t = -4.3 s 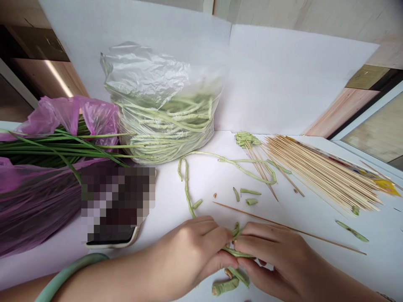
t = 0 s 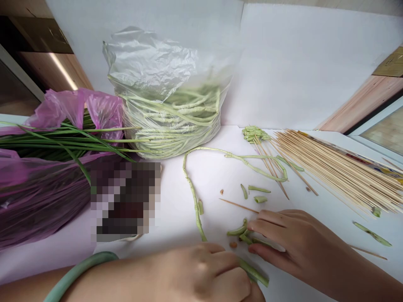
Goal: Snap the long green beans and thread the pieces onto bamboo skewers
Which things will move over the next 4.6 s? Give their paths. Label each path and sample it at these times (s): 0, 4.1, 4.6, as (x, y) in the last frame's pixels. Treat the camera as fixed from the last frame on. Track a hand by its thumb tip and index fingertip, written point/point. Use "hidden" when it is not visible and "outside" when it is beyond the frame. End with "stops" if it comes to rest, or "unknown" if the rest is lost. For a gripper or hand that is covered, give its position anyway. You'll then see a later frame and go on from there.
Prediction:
long green bean: (196, 206) (196, 215) (198, 210)
left hand: outside/(252, 301) outside (259, 292)/(253, 279)
right hand: (253, 243)/(247, 233) (150, 188)/(148, 178) (255, 220)/(263, 229)

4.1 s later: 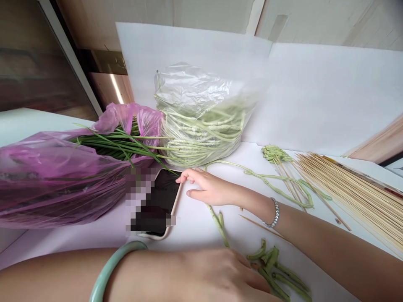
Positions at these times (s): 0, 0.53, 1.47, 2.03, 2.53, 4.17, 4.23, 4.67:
long green bean: (219, 226) (223, 221) (207, 227) (209, 227) (210, 227) (216, 229) (275, 284) (202, 235)
left hand: outside outside (281, 294)/(262, 298) unknown
right hand: (179, 192)/(176, 183) (289, 239)/(296, 250) unknown

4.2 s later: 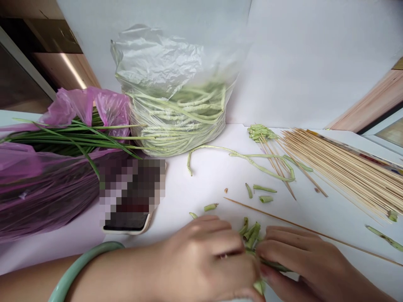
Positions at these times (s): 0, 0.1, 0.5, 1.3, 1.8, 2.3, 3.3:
long green bean: (194, 216) (251, 262) (182, 224) hidden hidden hidden hidden
left hand: (274, 297)/(245, 277) (272, 287)/(245, 261) (233, 244)/(248, 241) (242, 253)/(230, 263) outside (247, 273)/(226, 295) (247, 256)/(253, 255)
right hand: (257, 255)/(266, 277) (256, 254)/(261, 272) (256, 260)/(248, 237) (275, 258)/(255, 277) unknown

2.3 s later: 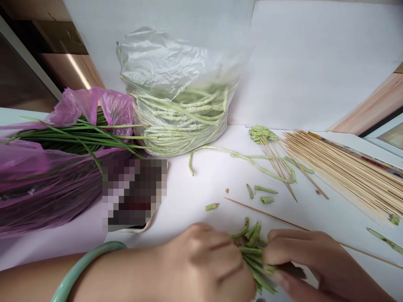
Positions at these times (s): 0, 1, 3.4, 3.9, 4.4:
pale green bean piece: hidden hidden hidden (243, 243) (252, 237)
left hand: (247, 271)/(227, 292) (248, 255)/(253, 254) (236, 248)/(261, 238) (248, 254)/(258, 221) (243, 240)/(241, 250)
right hand: (271, 262)/(276, 278) (275, 241)/(263, 250) (260, 253)/(257, 241) (267, 239)/(252, 246) (261, 234)/(259, 243)

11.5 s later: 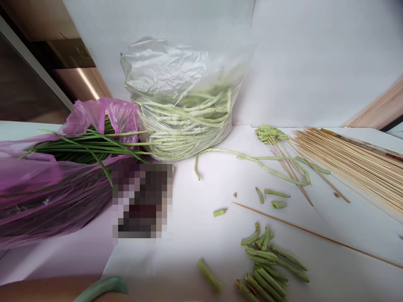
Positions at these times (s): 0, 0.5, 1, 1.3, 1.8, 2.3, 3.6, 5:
bamboo skewer: (312, 232) (312, 232) (312, 232) (312, 232) (312, 232) (312, 232) (264, 205) hidden
short pointed bean piece: (220, 212) (220, 212) (220, 212) (220, 212) (220, 212) (220, 212) (220, 212) (241, 234)
snapped green bean piece: hidden hidden (299, 235) (285, 232) (282, 239) (281, 238) (279, 234) (279, 234)

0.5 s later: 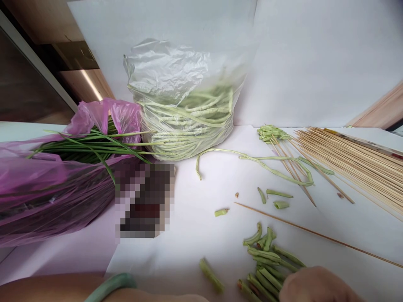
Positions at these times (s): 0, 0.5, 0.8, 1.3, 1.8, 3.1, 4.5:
bamboo skewer: (313, 232) (313, 232) (313, 232) (313, 232) (313, 232) (266, 205) hidden
short pointed bean piece: (222, 212) (222, 212) (222, 212) (222, 212) (222, 212) (222, 212) (243, 234)
snapped green bean piece: hidden (301, 236) (287, 232) (285, 240) (283, 238) (282, 235) (282, 235)

